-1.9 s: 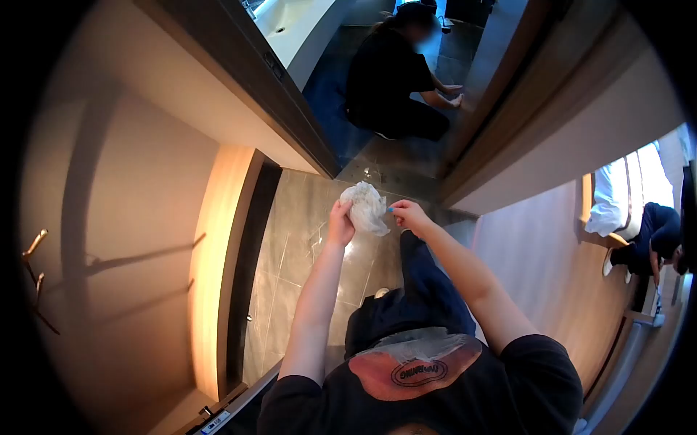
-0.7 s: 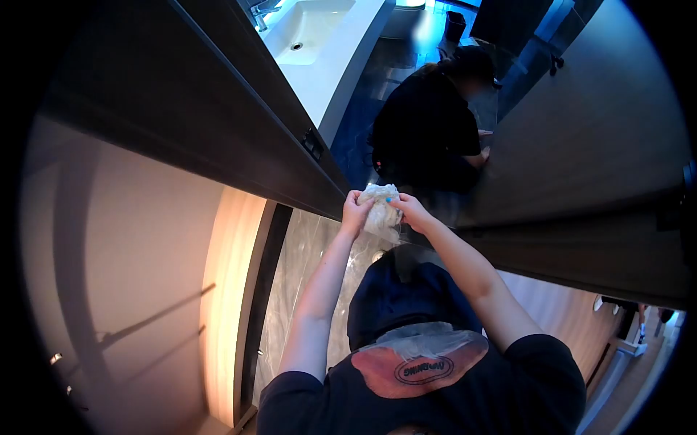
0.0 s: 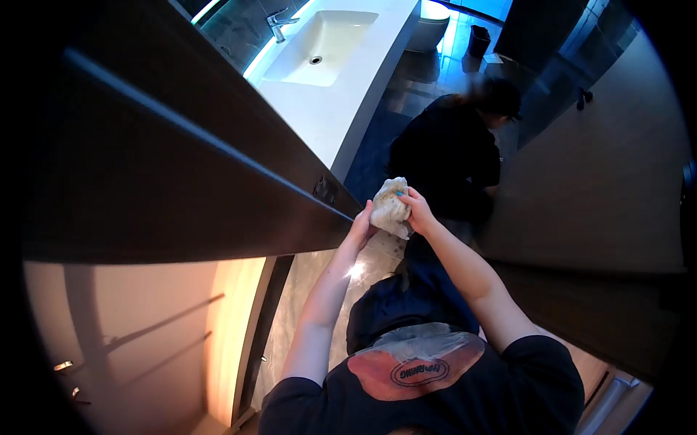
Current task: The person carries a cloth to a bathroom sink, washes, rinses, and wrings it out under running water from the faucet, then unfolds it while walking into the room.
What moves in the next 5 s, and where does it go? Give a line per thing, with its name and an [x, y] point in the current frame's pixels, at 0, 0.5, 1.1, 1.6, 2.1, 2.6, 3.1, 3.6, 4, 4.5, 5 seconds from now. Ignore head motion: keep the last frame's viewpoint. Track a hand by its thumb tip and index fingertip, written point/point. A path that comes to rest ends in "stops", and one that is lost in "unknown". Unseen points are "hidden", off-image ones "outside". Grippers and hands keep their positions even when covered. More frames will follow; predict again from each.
thin white cloth: [391, 208] [389, 158] [375, 120] [346, 83] [331, 77] [324, 68] [329, 70] [324, 80] [315, 98] [320, 99] [321, 101]
left hand: [371, 201]/[383, 204] [376, 156]/[375, 152] [360, 115]/[362, 113] [328, 86]/[325, 88] [304, 97]/[303, 102] [328, 74]/[320, 74] [296, 90]/[293, 89] [328, 86]/[310, 84] [340, 135]/[335, 137] [359, 132]/[339, 125] [361, 137]/[340, 124]
right hand: [400, 195]/[396, 187] [403, 148]/[397, 146] [397, 125]/[393, 129] [365, 68]/[365, 71] [334, 44]/[335, 48] [314, 56]/[306, 56] [347, 45]/[350, 44] [336, 81]/[325, 70] [343, 108]/[328, 100] [353, 121]/[342, 111] [358, 119]/[346, 115]

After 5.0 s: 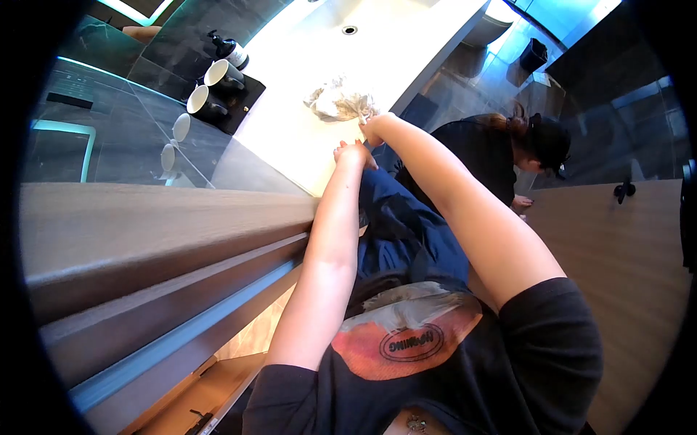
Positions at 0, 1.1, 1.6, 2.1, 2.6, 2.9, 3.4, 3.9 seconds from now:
thin white cloth: [339, 103] [338, 103] outside outside outside outside outside outside
left hand: [376, 168]/[355, 139] [375, 151]/[363, 135] [403, 61]/[385, 46] [418, 63]/[398, 35] [404, 60]/[398, 46] [414, 65]/[400, 48] [416, 64]/[399, 46] [412, 2]/outside
right hand: [378, 141]/[366, 127] [378, 139]/[374, 128] [438, 4]/outside [448, 19]/[429, 8] [446, 13]/[429, 6] [445, 11]/[429, 3] [446, 12]/[429, 5] outside

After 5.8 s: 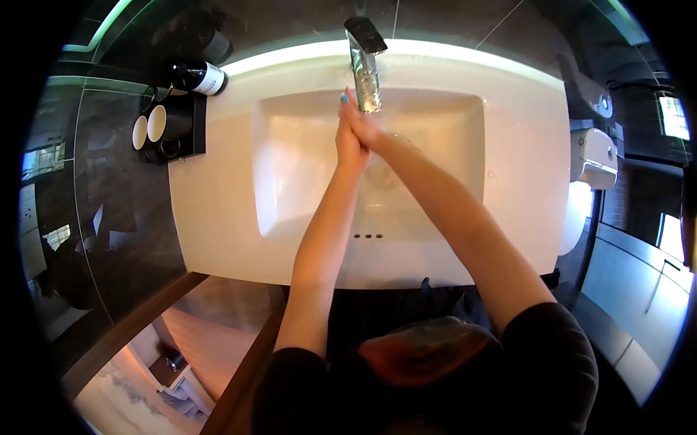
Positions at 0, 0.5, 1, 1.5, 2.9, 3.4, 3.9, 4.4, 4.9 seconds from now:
thin white cloth: [383, 158] [387, 152] [407, 119] [374, 126] [458, 77] [394, 132] [386, 127] [387, 123] [364, 125]
left hand: [351, 109]/[363, 100] [380, 112]/[381, 104] [381, 81]/[377, 76] [361, 114]/[357, 114] [394, 131]/[388, 109] [372, 112]/[398, 111] [355, 112]/[363, 112] [357, 104]/[369, 105] [346, 104]/[352, 91]
right hand: [344, 104]/[355, 99] [399, 132]/[396, 124] [429, 108]/[425, 113] [410, 83]/[401, 83] [462, 28]/[456, 46] [417, 122]/[424, 112] [420, 114]/[417, 115] [355, 122]/[369, 111] [391, 128]/[390, 132]

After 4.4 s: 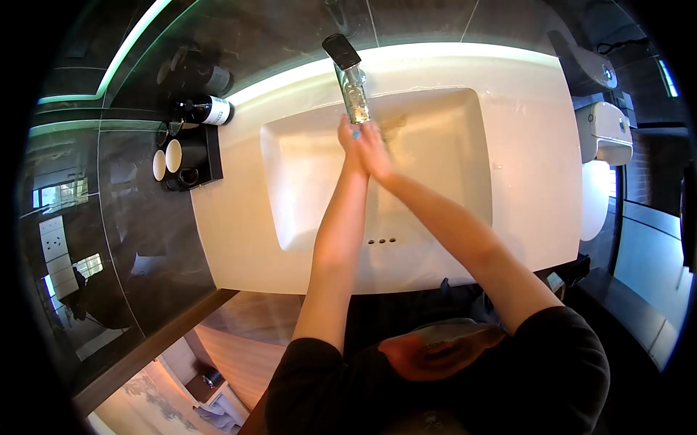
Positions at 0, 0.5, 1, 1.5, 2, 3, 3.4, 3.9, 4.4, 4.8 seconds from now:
thin white cloth: [383, 130] [361, 136] [323, 137] [329, 162] [352, 162] [330, 147] [310, 150] [342, 135] [396, 125] [407, 118]
left hand: [351, 116]/[363, 116] [340, 119]/[345, 105] [295, 131]/[295, 109] [275, 189]/[284, 193] [377, 137]/[372, 136] [301, 128]/[304, 138] [253, 149]/[260, 154] [307, 146]/[304, 145] [390, 124]/[384, 118] [380, 118]/[377, 118]
right hand: [353, 134]/[366, 121] [387, 134]/[388, 138] [343, 137]/[347, 130] [364, 123]/[366, 122] [370, 127]/[373, 126] [372, 143]/[372, 130] [354, 128]/[358, 123] [400, 75]/[402, 90] [400, 92]/[401, 97] [437, 92]/[446, 89]

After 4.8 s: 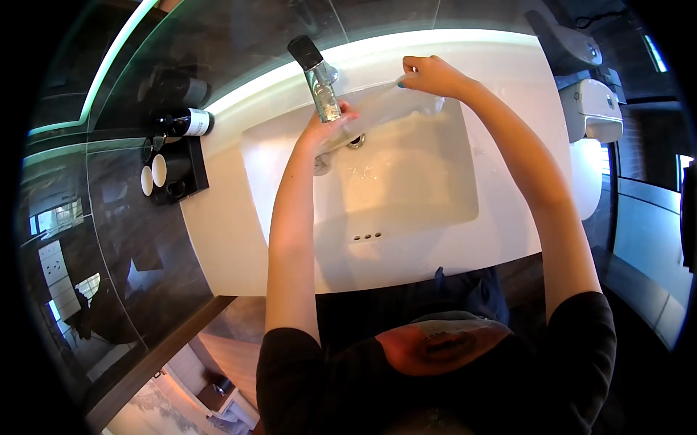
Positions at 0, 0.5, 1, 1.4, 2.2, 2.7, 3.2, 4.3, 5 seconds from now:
thin white cloth: [379, 111] [377, 113] [377, 116] [361, 119] [303, 153] [329, 139] [402, 89] [344, 135] [357, 120]
left hand: [354, 114]/[351, 114] [345, 111]/[344, 109] [344, 116]/[343, 115] [324, 118]/[323, 119] [262, 165]/[260, 165] [296, 143]/[289, 146] [371, 103]/[363, 110] [337, 121]/[338, 120] [351, 118]/[345, 110]
right hand: [406, 82]/[415, 78] [414, 87]/[417, 84] [422, 82]/[416, 86] [394, 85]/[392, 88] [315, 124]/[319, 119] [348, 83]/[357, 92] [426, 40]/[434, 48] [380, 107]/[377, 103] [371, 98]/[377, 93]

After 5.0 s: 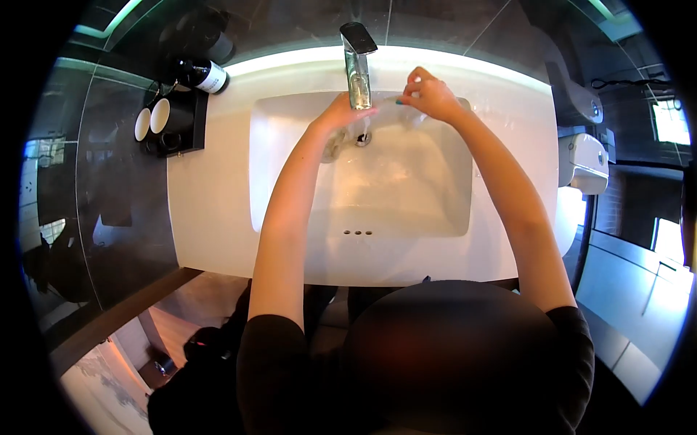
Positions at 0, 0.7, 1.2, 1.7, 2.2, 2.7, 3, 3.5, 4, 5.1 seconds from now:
thin white cloth: [381, 116] [360, 132] [327, 139] [345, 147] [382, 125] [361, 136] [343, 130] [342, 135] [371, 130] [366, 130]
left hand: [375, 113]/[369, 105] [326, 115]/[327, 117] [294, 128]/[291, 126] [352, 114]/[353, 113] [379, 105]/[378, 103] [348, 95]/[350, 97] [311, 106]/[315, 112] [311, 131]/[310, 131] [373, 114]/[369, 111] [371, 113]/[372, 115]
right hand: [404, 99]/[409, 96] [398, 118]/[401, 113] [358, 116]/[363, 110] [339, 133]/[341, 124] [392, 108]/[395, 101] [391, 125]/[392, 123] [375, 116]/[376, 114] [364, 115]/[366, 106] [378, 109]/[382, 105] [401, 122]/[404, 103]

